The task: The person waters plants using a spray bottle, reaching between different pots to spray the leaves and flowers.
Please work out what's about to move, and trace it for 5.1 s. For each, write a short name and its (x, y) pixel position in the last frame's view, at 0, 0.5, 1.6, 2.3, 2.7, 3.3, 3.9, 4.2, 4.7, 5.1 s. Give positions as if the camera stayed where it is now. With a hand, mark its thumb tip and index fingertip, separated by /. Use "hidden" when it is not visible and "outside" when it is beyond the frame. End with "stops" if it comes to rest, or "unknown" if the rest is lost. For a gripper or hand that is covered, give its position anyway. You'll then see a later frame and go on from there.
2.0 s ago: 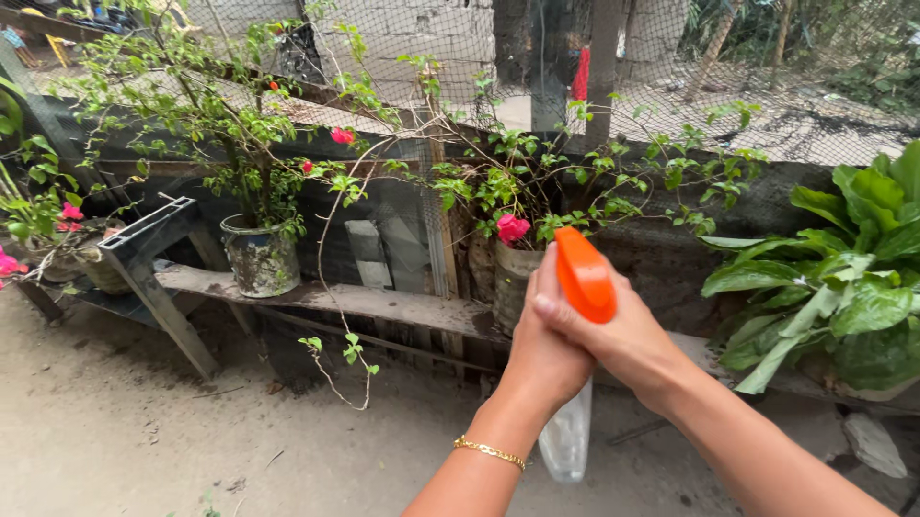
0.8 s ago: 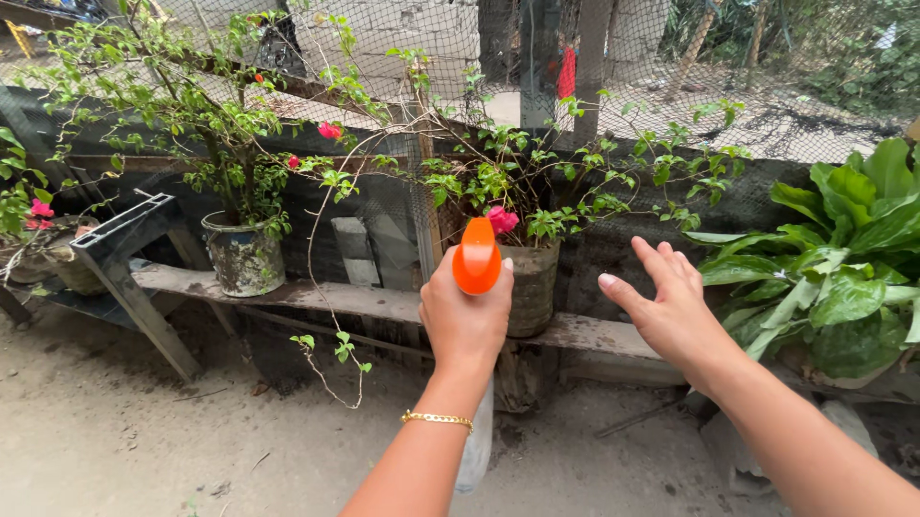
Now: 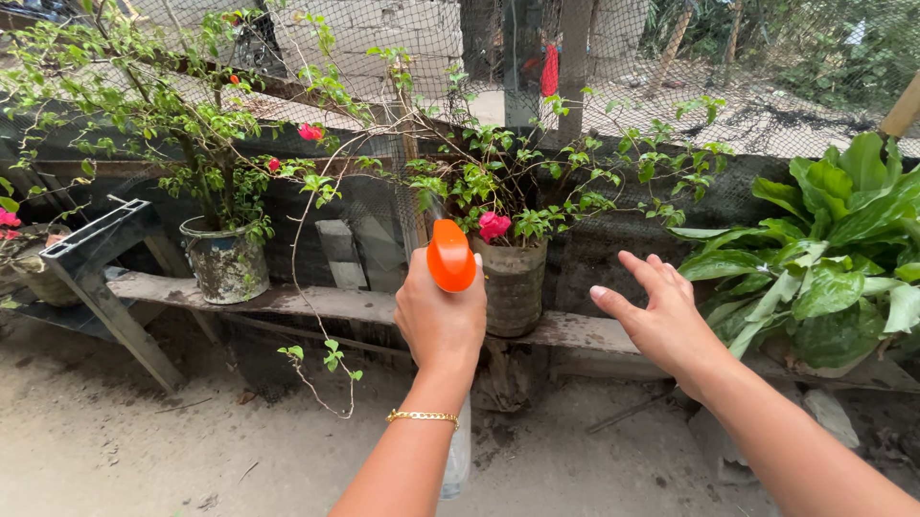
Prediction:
clear spray bottle with orange head: (453, 359) (469, 355) (495, 377) (588, 370) (630, 356) (756, 312) (815, 298) (804, 303) (813, 302) (835, 302)
left hand: (475, 256)/(450, 261) (501, 258)/(477, 252) (534, 278)/(507, 277) (607, 264)/(581, 272) (643, 252)/(613, 264) (824, 245)/(736, 227) (705, 256)/(646, 248) (688, 263)/(631, 254) unknown
right hand: (598, 295)/(624, 254) (604, 301)/(630, 262) (631, 323)/(656, 287) (666, 300)/(672, 269) (677, 294)/(662, 260) (737, 280)/(713, 244) (768, 243)/(748, 225) (744, 237)/(734, 237) (751, 232)/(744, 234) (775, 231)/(764, 223)

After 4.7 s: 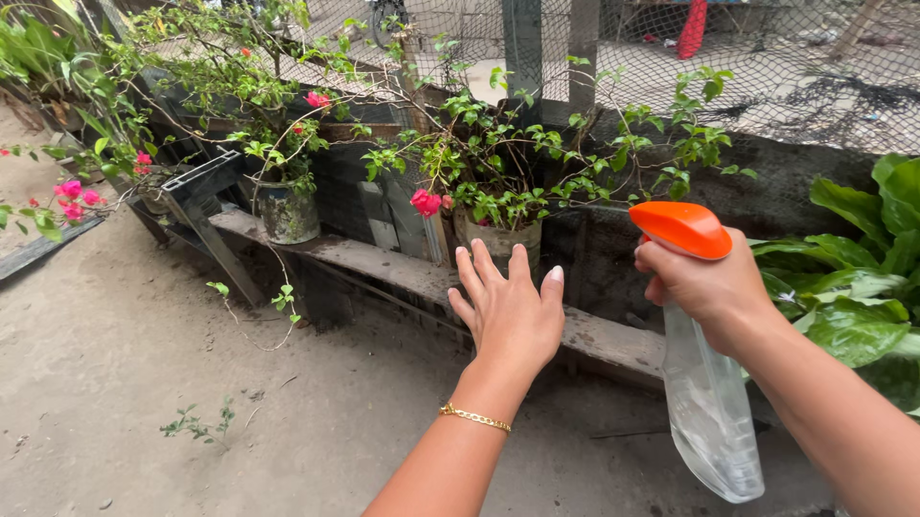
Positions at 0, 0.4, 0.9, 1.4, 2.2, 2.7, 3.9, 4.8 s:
clear spray bottle with orange head: (697, 346) (724, 352) (757, 356) (739, 359) (694, 352) (691, 351) (732, 354) (695, 351)
right hand: (643, 248)/(642, 249) (670, 252)/(670, 240) (705, 250)/(703, 249) (682, 255)/(681, 255) (648, 252)/(645, 242) (639, 254)/(638, 237) (685, 256)/(682, 247) (644, 252)/(645, 242)

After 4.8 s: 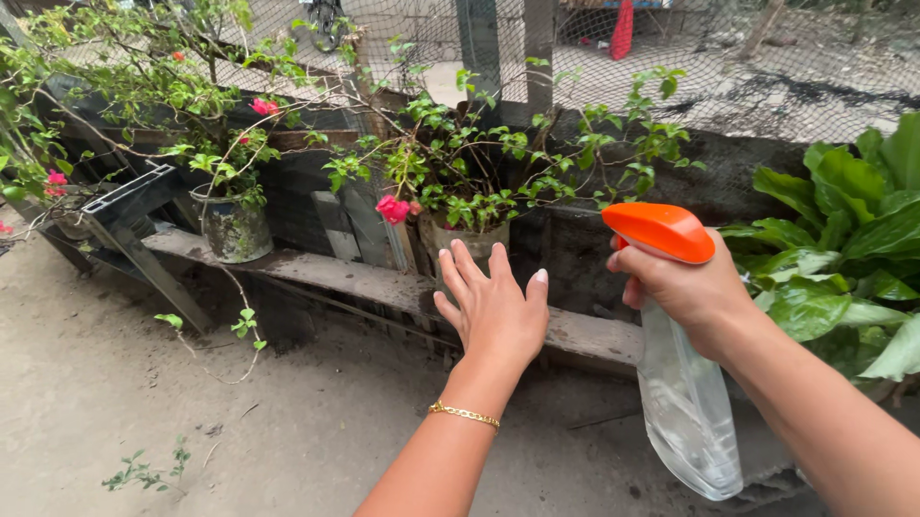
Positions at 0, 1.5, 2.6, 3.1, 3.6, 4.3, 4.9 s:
clear spray bottle with orange head: (676, 348) (478, 332) (311, 389) (304, 395) (321, 393) (328, 389) (329, 391)
left hand: (542, 280)/(493, 248) (504, 313)/(479, 226) (349, 295)/(341, 293) (339, 302)/(336, 299) (354, 303)/(346, 306) (365, 289)/(355, 298) (371, 292)/(361, 296)
right hand: (618, 255)/(617, 245) (451, 260)/(481, 248) (419, 319)/(482, 272) (452, 348)/(510, 289) (480, 356)/(538, 300) unknown

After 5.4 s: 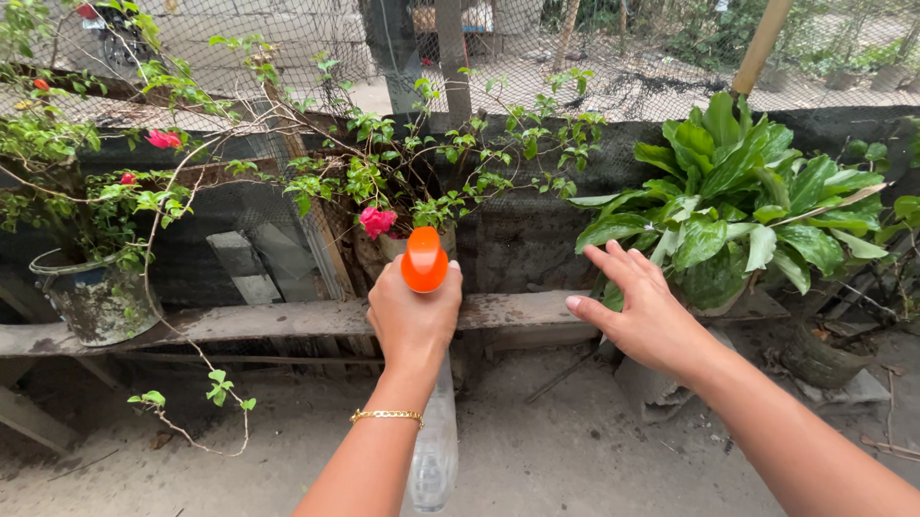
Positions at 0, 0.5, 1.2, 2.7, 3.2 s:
clear spray bottle with orange head: (430, 369) (439, 362) (419, 353) (427, 340) (451, 307)
left hand: (452, 263)/(431, 273) (467, 260)/(446, 261) (437, 250)/(421, 253) (435, 242)/(419, 250) (458, 219)/(437, 231)
right hand: (571, 304)/(588, 247) (573, 299)/(592, 244) (565, 295)/(582, 246) (559, 271)/(568, 227) (565, 241)/(568, 202)

